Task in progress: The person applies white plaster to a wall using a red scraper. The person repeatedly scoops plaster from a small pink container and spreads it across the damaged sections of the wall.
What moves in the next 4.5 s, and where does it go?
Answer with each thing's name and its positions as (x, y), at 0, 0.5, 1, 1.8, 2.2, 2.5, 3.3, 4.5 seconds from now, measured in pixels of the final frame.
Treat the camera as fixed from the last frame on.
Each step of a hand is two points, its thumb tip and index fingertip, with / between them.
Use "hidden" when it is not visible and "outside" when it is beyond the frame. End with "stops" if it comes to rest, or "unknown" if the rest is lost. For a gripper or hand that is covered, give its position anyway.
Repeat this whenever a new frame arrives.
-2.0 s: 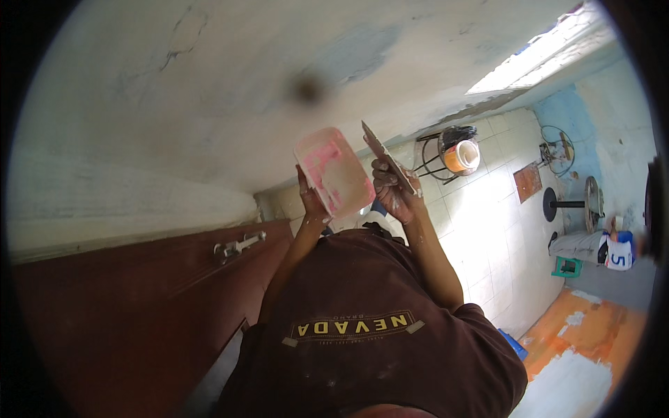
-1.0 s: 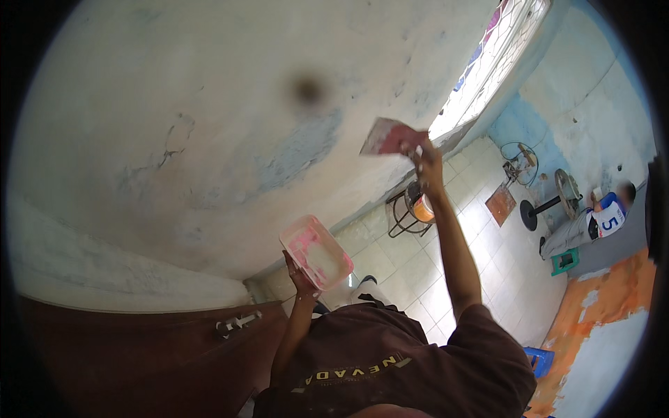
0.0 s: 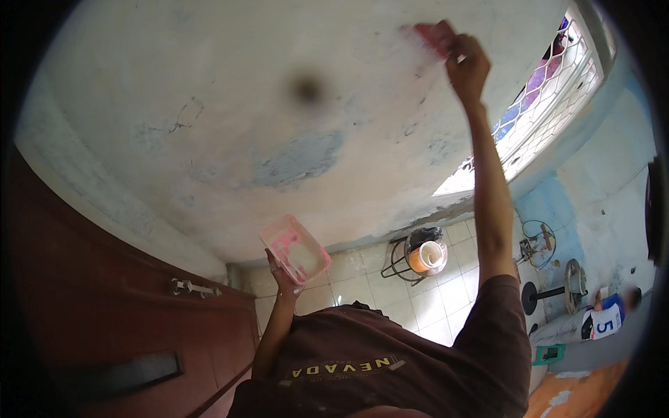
pink plastic container: (296, 250) (314, 258) (324, 281) (326, 268) (291, 266) (261, 279) (260, 284) (261, 293)
red scraper: (435, 38) (407, 29) (339, 167) (346, 164) (472, 25) (349, 191) (302, 115) (345, 65)
left hand: (270, 248)/(289, 234) (285, 259)/(303, 242) (297, 289)/(310, 267) (292, 271)/(314, 252) (258, 265)/(281, 250) (232, 276)/(252, 263) (233, 280)/(254, 271) (238, 289)/(256, 279)
right hand: (454, 57)/(452, 50) (428, 41)/(428, 37) (361, 162)/(347, 157) (359, 165)/(343, 159) (466, 58)/(468, 54) (356, 176)/(362, 182) (303, 136)/(310, 127) (332, 89)/(344, 69)

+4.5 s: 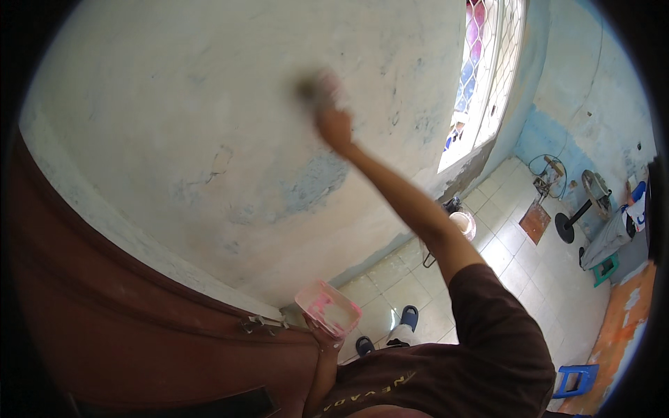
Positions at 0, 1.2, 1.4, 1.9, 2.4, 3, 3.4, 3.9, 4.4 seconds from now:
pink plastic container: (328, 309) (334, 286) (331, 294) (344, 282) (331, 282) (304, 295) (301, 301) (294, 280) (327, 260)
red scraper: (327, 90) (362, 157) (318, 220) (441, 140) (411, 196) (327, 234) (433, 179) (324, 246) (437, 149)
left hand: (306, 313)/(320, 299) (321, 294)/(334, 276) (320, 302)/(330, 285) (342, 288)/(341, 280) (318, 292)/(331, 279) (292, 297)/(307, 286) (290, 300)/(307, 291) (280, 281)/(293, 269) (310, 263)/(323, 249)
right hand: (325, 112)/(328, 93) (354, 166)/(366, 153) (330, 230)/(326, 212) (432, 149)/(437, 142) (410, 200)/(409, 192) (330, 238)/(330, 226) (428, 182)/(430, 185) (330, 252)/(326, 237) (430, 156)/(433, 154)

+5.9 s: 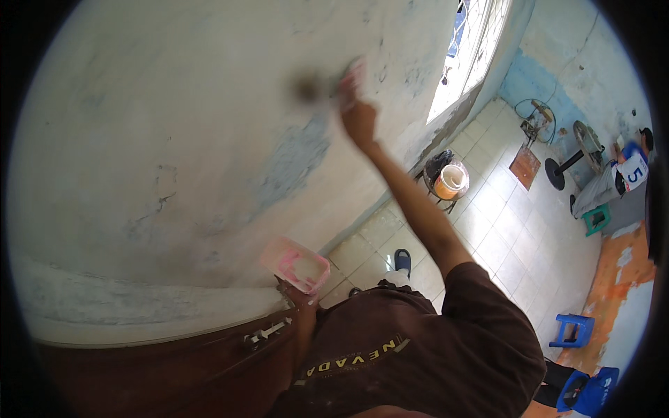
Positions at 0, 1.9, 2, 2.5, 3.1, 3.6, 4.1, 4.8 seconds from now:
pink plastic container: (297, 265) (301, 267) (302, 264) (297, 257) (346, 230) (392, 214) (418, 218) (415, 231)
red scraper: (352, 82) outside outside (311, 219) (365, 223) (411, 208) (431, 213) (433, 222)
left hand: (278, 272)/(289, 257) (281, 277)/(293, 259) (280, 276)/(294, 257) (268, 269)/(282, 246) (315, 246)/(334, 215) (366, 229)/(375, 208) (394, 226)/(404, 208) (390, 237)/(399, 219)
right hand: (347, 107)/(355, 83) outside (305, 3)/outside (316, 207)/(318, 205) (372, 220)/(376, 215) (416, 204)/(420, 201) (437, 206)/(441, 204) (439, 216)/(428, 194)

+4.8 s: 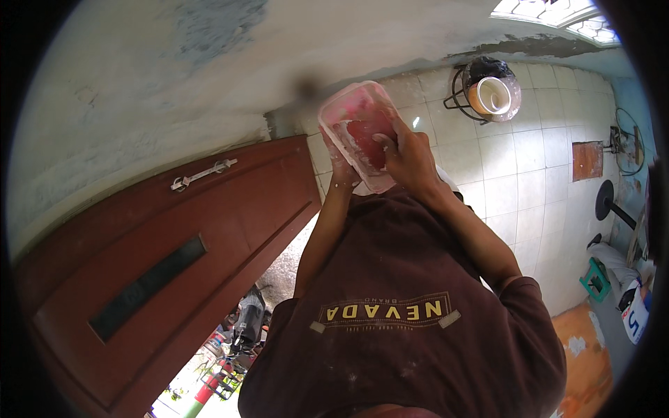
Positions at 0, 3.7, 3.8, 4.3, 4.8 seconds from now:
pink plastic container: (361, 133) (364, 117) (363, 117) (368, 114) (368, 124)
red scraper: (366, 141) (401, 136) (398, 140) (408, 144) (390, 135)
left hand: (317, 128)/(352, 108) (335, 120)/(365, 101) (335, 118)/(364, 99) (333, 113)/(358, 88) (349, 115)/(375, 94)
right hand: (380, 138)/(384, 102) (410, 141)/(418, 133) (408, 146)/(416, 138) (414, 149)/(422, 144) (400, 140)/(403, 119)

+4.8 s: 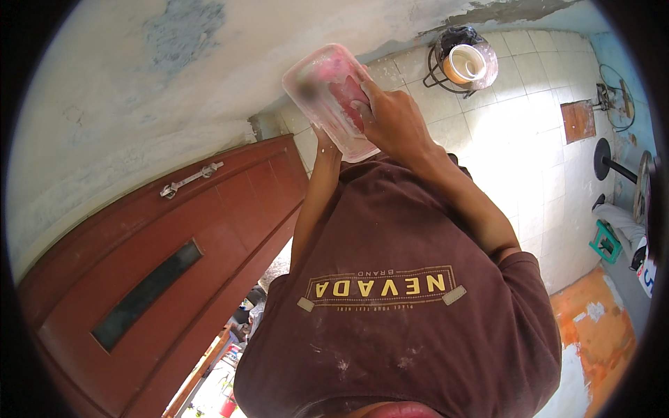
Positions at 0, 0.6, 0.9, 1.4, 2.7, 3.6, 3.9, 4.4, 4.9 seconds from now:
pink plastic container: (332, 99) (348, 96) (346, 90) (343, 78) (238, 132) (238, 127) (213, 133) (216, 137) (234, 145)
red scraper: (349, 101) (356, 101) (375, 74) (404, 13) hidden hidden (67, 44) (205, 139) (230, 177)
left hand: (312, 93)/(335, 71) (316, 86)/(336, 70) (323, 84)/(342, 71) (335, 88)/(336, 67) (216, 136)/(233, 116) (212, 132)/(231, 112) (193, 146)/(208, 115) (186, 145)/(207, 112) (204, 144)/(228, 122)
right hand: (360, 104)/(359, 84) (371, 98)/(372, 75) (394, 64)/(389, 61) (425, 16)/(410, 9) unknown

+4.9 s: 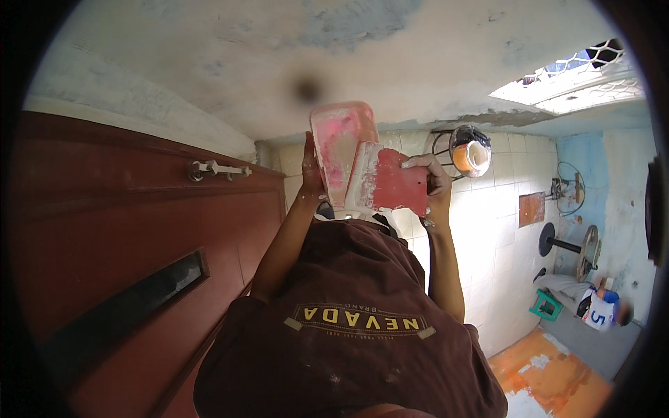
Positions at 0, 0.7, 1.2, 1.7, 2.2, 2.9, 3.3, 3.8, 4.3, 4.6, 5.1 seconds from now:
pink plastic container: (343, 152) (336, 164) (333, 165) (358, 148) (381, 128) (373, 131) (356, 138) (364, 135) (360, 134) (354, 134) (347, 126)
red scraper: (387, 181) (376, 163) (382, 155) (449, 121) (446, 95) hidden hidden hidden hidden hidden hidden
left hand: (305, 133)/(343, 125) (302, 142)/(336, 136) (295, 143)/(332, 131) (322, 129)/(352, 121) (345, 113)/(373, 105) (338, 124)/(362, 108) (319, 135)/(335, 112) (330, 131)/(351, 114) (326, 126)/(352, 112) (318, 126)/(343, 107) (319, 119)/(339, 102)
right hand: (399, 188)/(406, 166) (409, 184)/(409, 164) (407, 163)/(427, 139) (464, 150)/(457, 154) (455, 119)/(451, 123) unknown

